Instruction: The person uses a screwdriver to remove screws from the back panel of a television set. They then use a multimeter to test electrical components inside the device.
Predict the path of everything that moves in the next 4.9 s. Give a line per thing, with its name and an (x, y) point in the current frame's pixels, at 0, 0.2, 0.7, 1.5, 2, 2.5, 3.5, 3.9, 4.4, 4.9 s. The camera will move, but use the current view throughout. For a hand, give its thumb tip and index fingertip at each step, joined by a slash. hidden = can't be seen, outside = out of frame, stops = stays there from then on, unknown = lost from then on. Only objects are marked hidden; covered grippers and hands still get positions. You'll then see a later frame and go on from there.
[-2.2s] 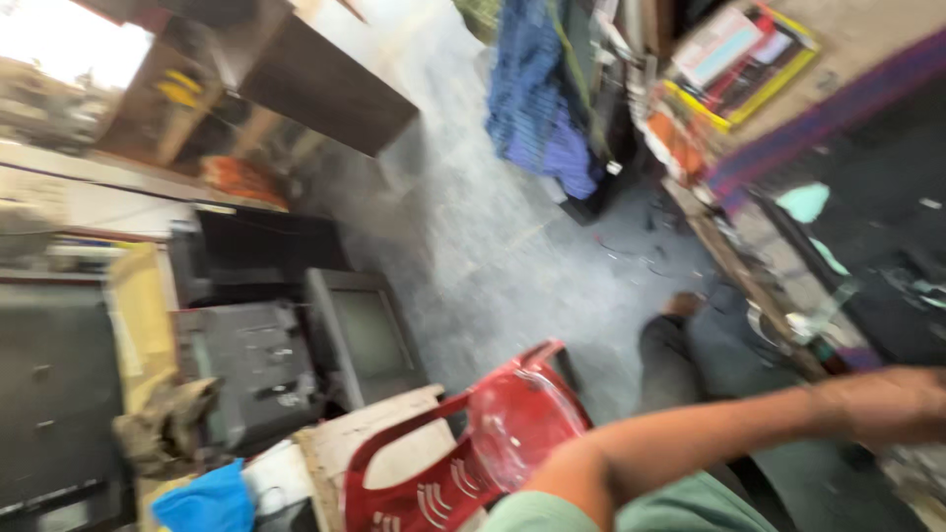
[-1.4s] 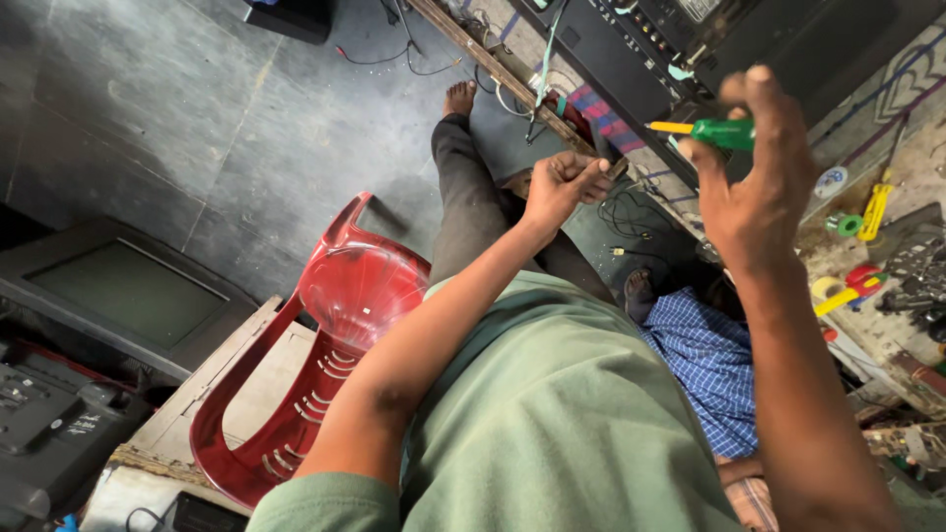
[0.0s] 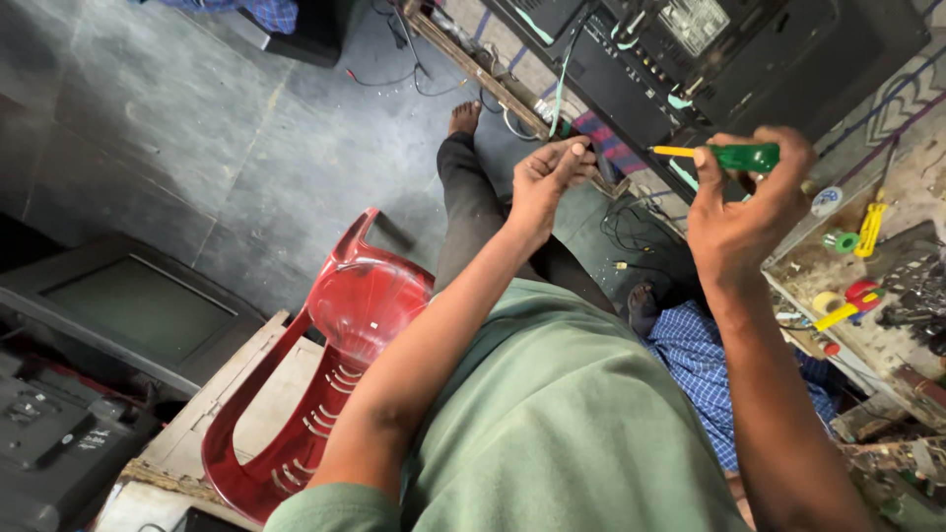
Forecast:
green-handled screwdriver with yellow shaft: (717, 155) (740, 163) (717, 151) (677, 122) (633, 108) (626, 111) (641, 112) (652, 73) (656, 58) (642, 39)
left hand: (575, 150)/(583, 146) (567, 128)/(580, 133) (556, 116)/(571, 130) (594, 141)/(585, 126) (623, 172)/(615, 145) (605, 164)/(599, 140) (599, 131)/(634, 66) outside outside outside
right hand: (705, 149)/(761, 142) (731, 168)/(821, 141) (725, 160)/(807, 145) (676, 127)/(745, 105) (624, 113)/(665, 90) (605, 118)/(647, 91) (615, 113)/(641, 55) (637, 85)/(671, 22) (634, 82)/(690, 27) (617, 74)/(676, 4)

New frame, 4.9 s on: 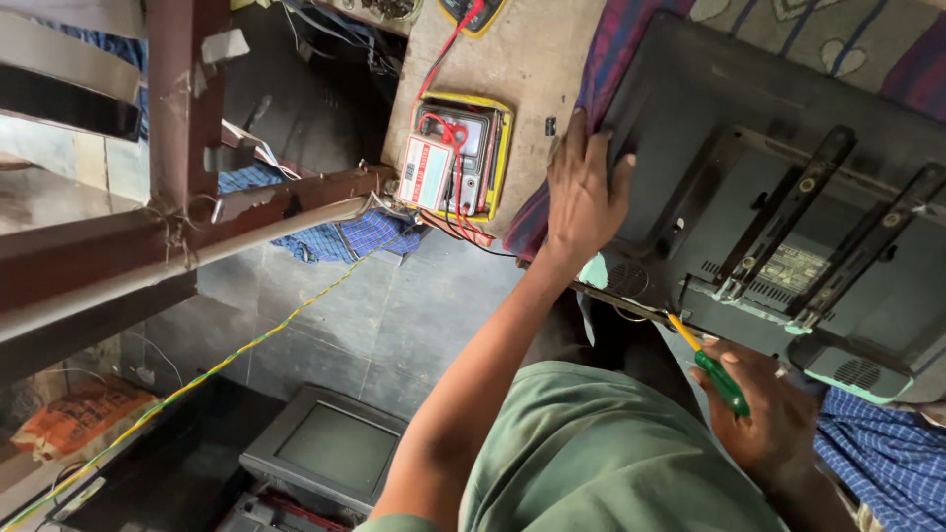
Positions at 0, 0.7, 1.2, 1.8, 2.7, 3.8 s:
green-handled screwdriver with yellow shaft: (705, 361) (710, 344) (704, 334) (710, 354) (914, 483) outside
left hand: (618, 160)/(598, 129) (558, 112)/(562, 78) (554, 119)/(552, 107) (556, 231)/(554, 231) (704, 299)/(706, 313) (834, 361)/(823, 373)
right hand: (690, 372)/(727, 353) (686, 369)/(736, 345) (688, 353)/(717, 342) (693, 370)/(716, 363) (889, 497)/outside outside

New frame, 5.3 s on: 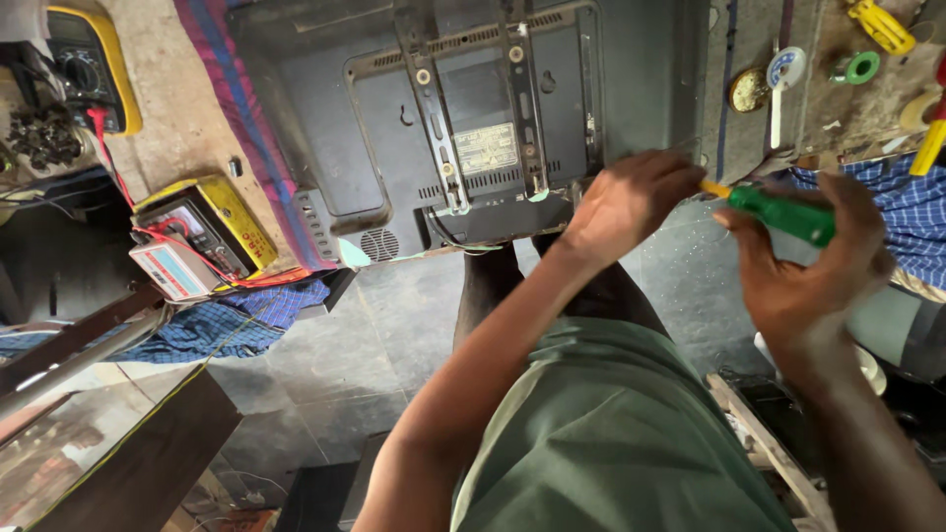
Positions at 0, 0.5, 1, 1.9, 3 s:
green-handled screwdriver with yellow shaft: (757, 205) (764, 189) (758, 198) (797, 194) (778, 202)
left hand: (691, 192)/(702, 172) (711, 189)/(719, 178) (711, 180)/(720, 171) (677, 182)/(699, 158) (672, 181)/(700, 159)
right hand: (726, 217)/(822, 178) (762, 228)/(799, 203) (752, 233)/(801, 215) (743, 189)/(840, 154) (737, 195)/(816, 152)

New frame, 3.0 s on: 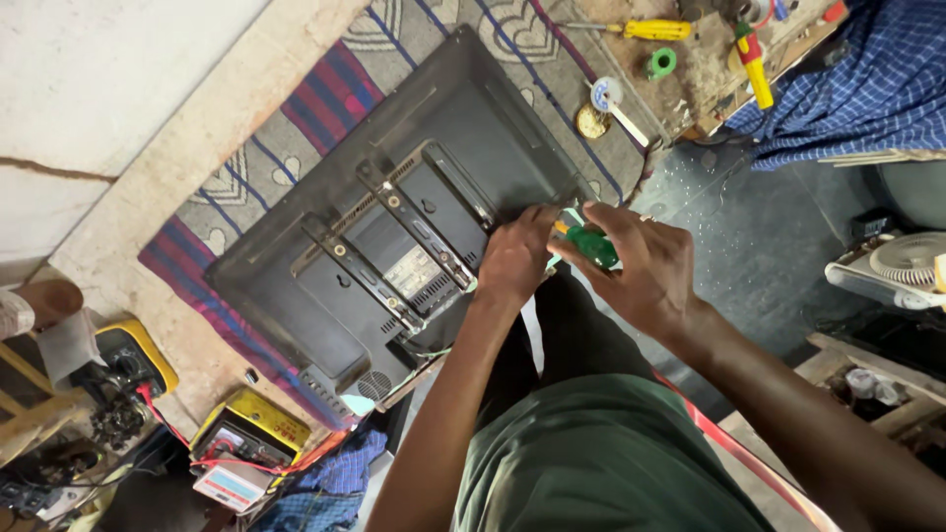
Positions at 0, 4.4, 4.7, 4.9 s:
green-handled screwdriver with yellow shaft: (584, 241) hidden (353, 327) (359, 358)
right hand: (558, 248)/(579, 200) (318, 314)/(323, 287) (339, 331)/(345, 304) (348, 362)/(353, 337)

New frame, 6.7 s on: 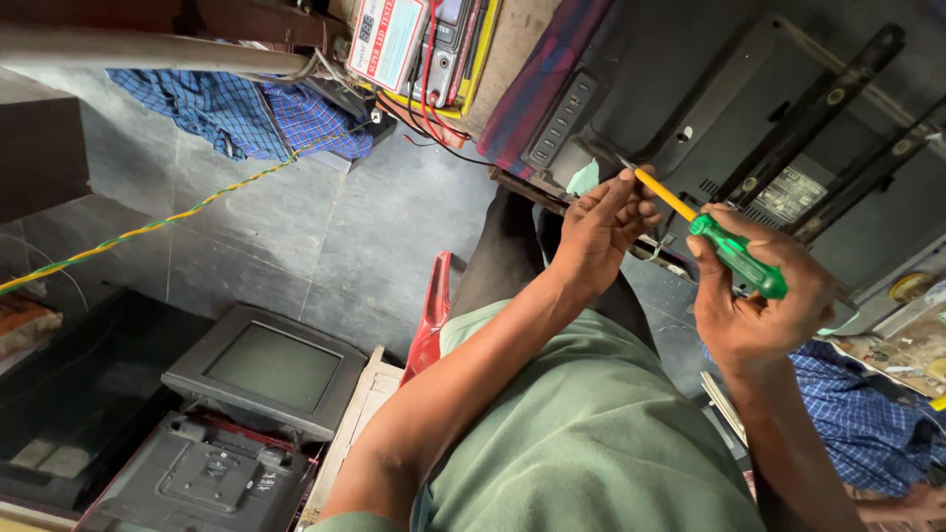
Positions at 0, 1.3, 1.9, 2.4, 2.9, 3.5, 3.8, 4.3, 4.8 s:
green-handled screwdriver with yellow shaft: (704, 226) (694, 214) (679, 194) (679, 179) (676, 182) (686, 190) (663, 190) (676, 186) (676, 194)
left hand: (623, 176)/(648, 174) (635, 193)/(664, 164) (653, 172)/(656, 149) (657, 174)/(649, 144) (653, 163)/(650, 146) (611, 202)/(544, 172) (631, 200)/(585, 190) (637, 204)/(599, 194) (638, 213)/(606, 212)
right hand: (691, 236)/(762, 241) (715, 247)/(739, 211) (700, 219)/(721, 199) (733, 224)/(731, 199) (693, 226)/(706, 207) (726, 213)/(737, 208) (711, 226)/(705, 192) (735, 228)/(716, 199) (736, 235)/(715, 209)

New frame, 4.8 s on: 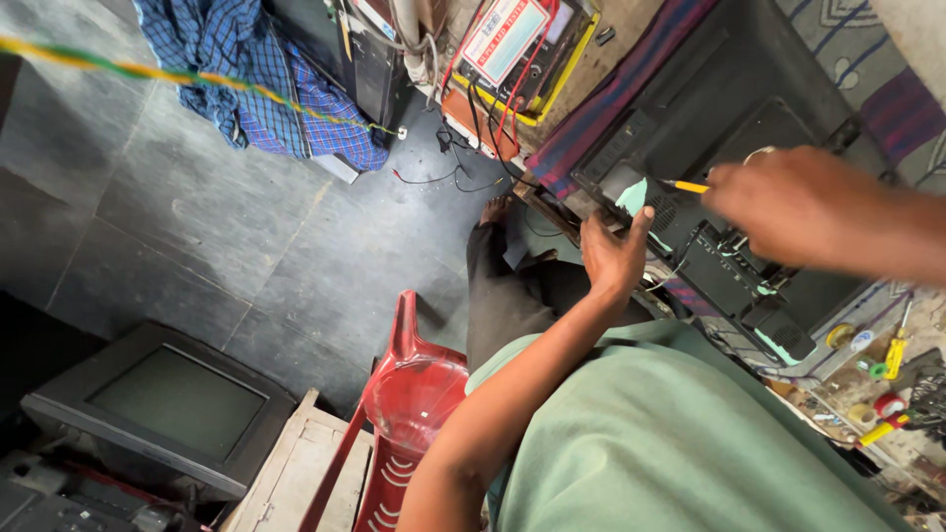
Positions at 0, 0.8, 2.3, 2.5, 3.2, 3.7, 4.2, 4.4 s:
green-handled screwdriver with yellow shaft: (698, 189) (745, 195) (705, 194) (700, 192) (696, 199) (724, 202) (703, 189) (723, 191)
right hand: (747, 223)/(729, 203) (727, 219)/(732, 202) (751, 242)/(740, 223) (733, 246)/(731, 237) (734, 253)/(732, 246) (726, 233)/(715, 204) (722, 202)/(696, 182) (719, 171)/(696, 163)

